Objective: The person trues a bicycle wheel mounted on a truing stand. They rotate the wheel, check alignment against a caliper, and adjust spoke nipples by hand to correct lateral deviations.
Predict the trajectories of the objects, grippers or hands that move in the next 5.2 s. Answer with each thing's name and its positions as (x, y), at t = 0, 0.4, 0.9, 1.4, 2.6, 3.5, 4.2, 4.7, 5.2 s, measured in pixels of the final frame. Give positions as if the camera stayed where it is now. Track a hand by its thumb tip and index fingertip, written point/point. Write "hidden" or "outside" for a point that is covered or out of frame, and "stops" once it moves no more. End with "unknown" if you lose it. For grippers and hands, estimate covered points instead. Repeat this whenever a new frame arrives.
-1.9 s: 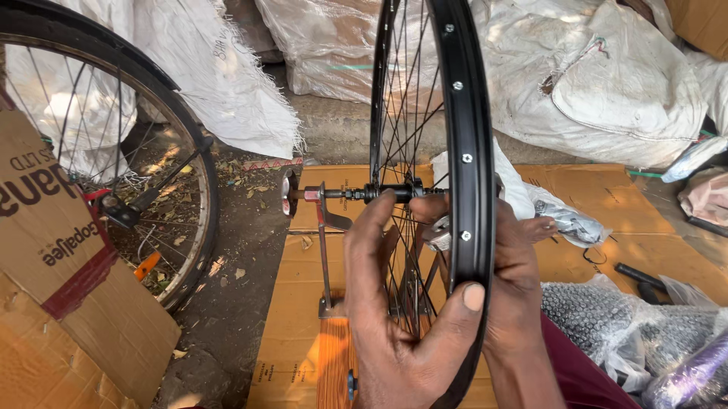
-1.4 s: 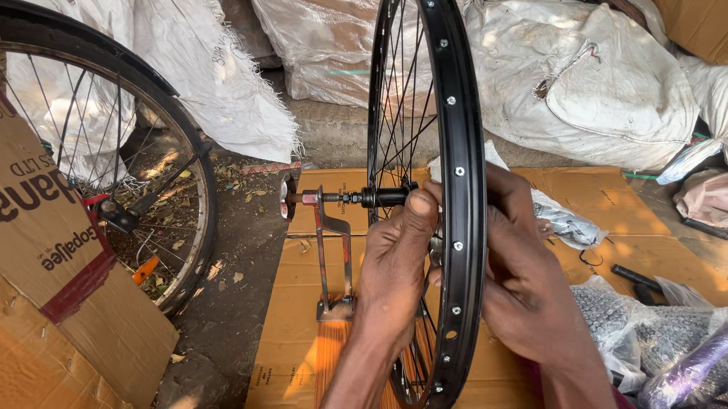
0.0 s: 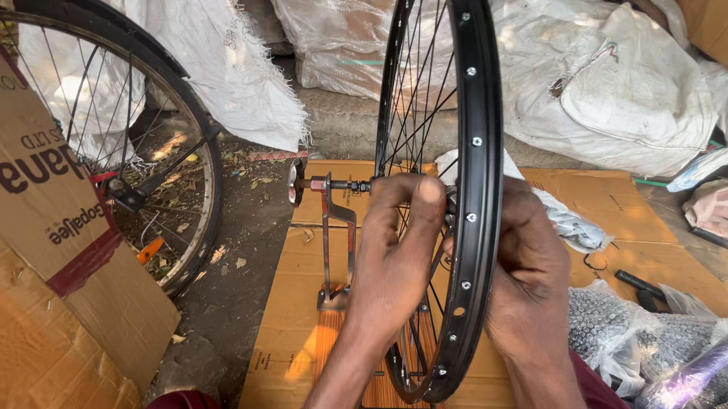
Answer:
black tireless bicycle wheel: (439, 182) (432, 178) (441, 176) (438, 188) (432, 188) (435, 220) (446, 246) (446, 247) (423, 241)
round silver spoke wrench: (450, 216) (491, 260) (438, 218) (448, 237) (431, 243) (503, 191) (495, 194) stops
left hand: (426, 197)/(436, 208) (460, 316)/(441, 267) (474, 226)/(443, 161) (437, 194)/(452, 233) (446, 211)/(440, 244) (316, 317)/(368, 337) (364, 229)/(363, 175) (400, 185)/(409, 174) (400, 357)/(425, 342)
right hand: (454, 232)/(469, 225) (468, 267)/(486, 232) (463, 209)/(455, 189) (443, 255)/(462, 209) (424, 262)/(448, 247) (484, 200)/(492, 196) (474, 205)/(488, 208) stops

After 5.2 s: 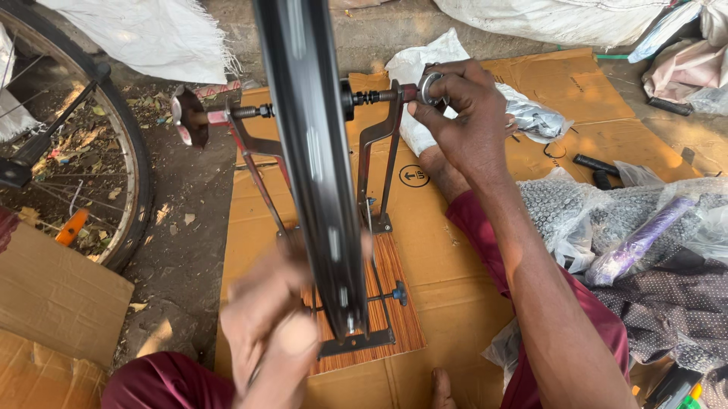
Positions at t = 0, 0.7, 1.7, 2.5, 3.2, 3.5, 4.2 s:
black tireless bicycle wheel: (318, 153) (330, 152) (326, 149) (342, 102) (350, 99) (330, 74) (310, 72)
round silver spoke wrench: (432, 89) (432, 88) (431, 88) (412, 162) (361, 136) (334, 121) (326, 111)
left hand: (294, 298)/(348, 269) (347, 346)/(333, 294) (364, 332)/(330, 306) (377, 302)/(370, 281) (364, 289)/(351, 247) (374, 227)/(253, 172) (371, 199)/(267, 111)
right hand: (412, 107)/(427, 106) (414, 107)/(425, 103) (412, 105)/(424, 101) (395, 193)/(391, 165) (358, 183)/(359, 123) (369, 93)/(322, 73) (371, 86)/(358, 77)

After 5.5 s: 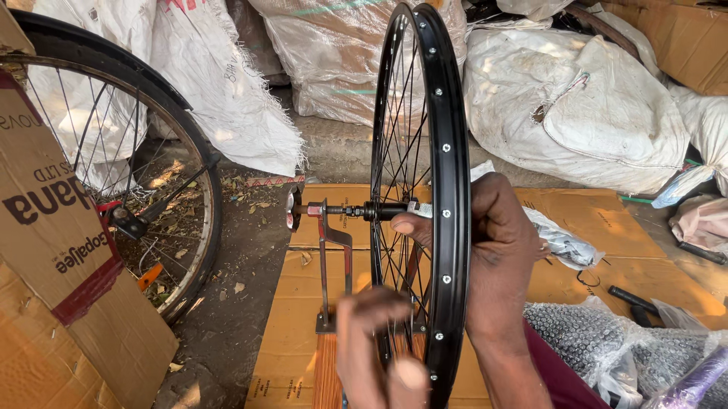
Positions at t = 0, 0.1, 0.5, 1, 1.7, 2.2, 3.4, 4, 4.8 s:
round silver spoke wrench: (421, 210) (426, 213) (482, 203) (460, 207) (429, 213) (421, 216) (428, 226) (429, 224) (423, 209)
left hand: (406, 322)/(405, 289) (445, 356)/(424, 314) (446, 307)/(437, 283) (452, 277)/(417, 250) (451, 286)/(437, 276) (446, 236)/(404, 188) (414, 191)/(450, 226) (407, 194)/(439, 239) (439, 317)/(423, 280)
right hand: (412, 220)/(458, 226) (420, 227)/(449, 226) (467, 213)/(458, 184) (437, 235)/(429, 184) (439, 195)/(426, 201) (444, 238)/(437, 206) (429, 239)/(429, 184) (429, 252)/(443, 225) (452, 207)/(431, 197)

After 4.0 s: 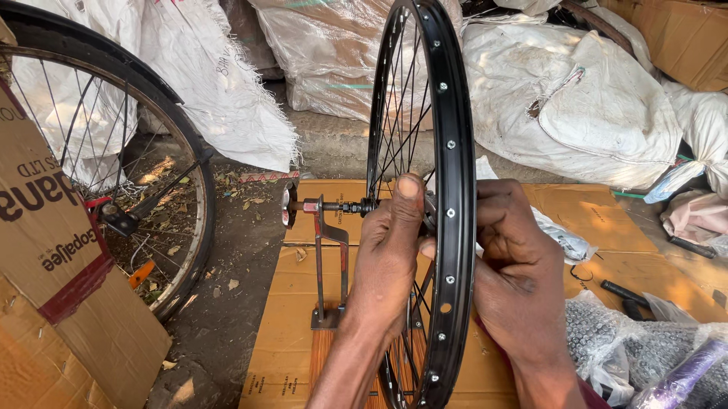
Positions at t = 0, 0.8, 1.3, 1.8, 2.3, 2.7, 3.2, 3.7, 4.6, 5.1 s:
round silver spoke wrench: (429, 218) (422, 203) (422, 203) (422, 203) (422, 203) (422, 212) (421, 215) (428, 221) (418, 220) (467, 225)
left hand: (406, 187)/(438, 233) (438, 311)/(422, 275) (442, 291)/(423, 260) (445, 290)/(425, 257) (444, 292)/(424, 256) (443, 252)/(364, 193) (441, 246)/(377, 196) (424, 183)/(433, 235) (433, 322)/(415, 287) (434, 300)/(421, 267)
right hand: (429, 246)/(444, 219) (451, 201)/(430, 191) (424, 226)/(442, 177) (439, 200)/(411, 198) (437, 201)/(425, 193) (476, 222)/(436, 191) (448, 207)/(430, 192) (437, 245)/(450, 215) (448, 225)/(424, 205) (458, 247)/(487, 215)

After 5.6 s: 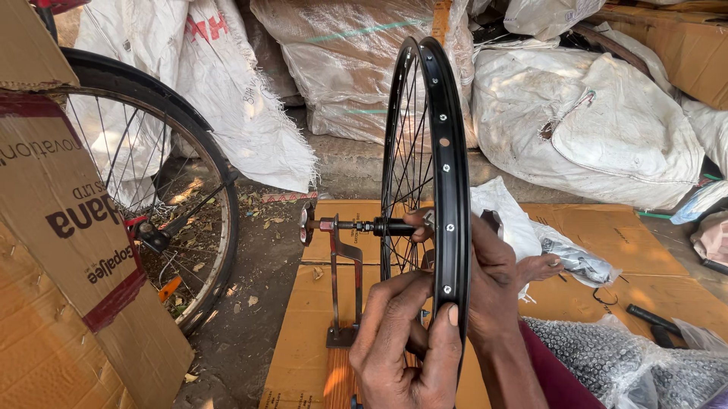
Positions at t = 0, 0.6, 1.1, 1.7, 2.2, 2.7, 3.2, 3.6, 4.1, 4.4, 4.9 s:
round silver spoke wrench: (430, 220) (428, 221) (427, 222) (418, 234) (425, 233) (426, 244) (426, 239) (433, 235) (430, 228) (429, 222) (428, 208)
left hand: (448, 306)/(433, 275) (446, 301)/(433, 277) (448, 307)/(433, 283) (448, 263)/(397, 209) (396, 237)/(428, 242) (394, 223)/(434, 247) (385, 216)/(435, 235) (411, 222)/(423, 241) (433, 349)/(422, 309) (444, 297)/(425, 256) (439, 298)/(424, 259)
right hand: (445, 242)/(436, 207) (435, 243)/(449, 215) (433, 219)/(425, 219) (439, 244)/(419, 223) (432, 254)/(448, 227) (416, 258)/(446, 235) (413, 246)/(449, 228) (440, 253)/(449, 240) (435, 262)/(435, 225) (437, 224)/(445, 185) (451, 228)/(433, 197)

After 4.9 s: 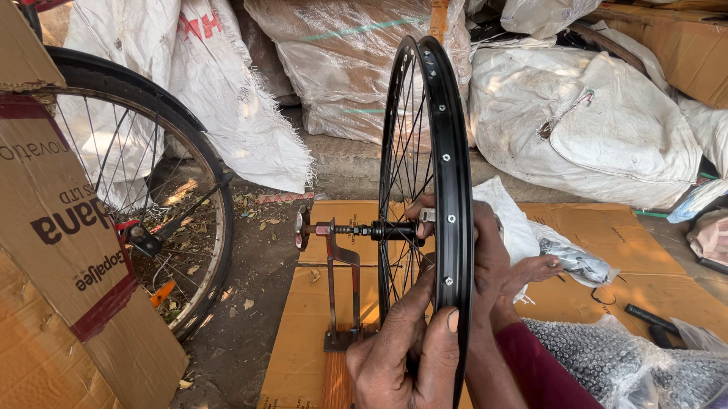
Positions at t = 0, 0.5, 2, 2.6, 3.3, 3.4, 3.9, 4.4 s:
black tireless bicycle wheel: (425, 227) (425, 230) (426, 227) (427, 228) (435, 259) (432, 259) (387, 262) (407, 268)
round silver spoke wrench: (428, 215) hidden (427, 234) (428, 235) (488, 326) (496, 359) outside outside
left hand: (440, 308)/(424, 267) (448, 303)/(423, 263) (392, 217)/(441, 227) (404, 213)/(429, 252) (467, 318)/(440, 235) (438, 378)/(429, 306) (339, 378)/(363, 386) (363, 308)/(361, 250)
right hand: (452, 236)/(433, 202) (469, 217)/(452, 206) (415, 249)/(457, 231) (435, 258)/(454, 236) (481, 343)/(478, 336) (489, 372)/(488, 366) outside outside

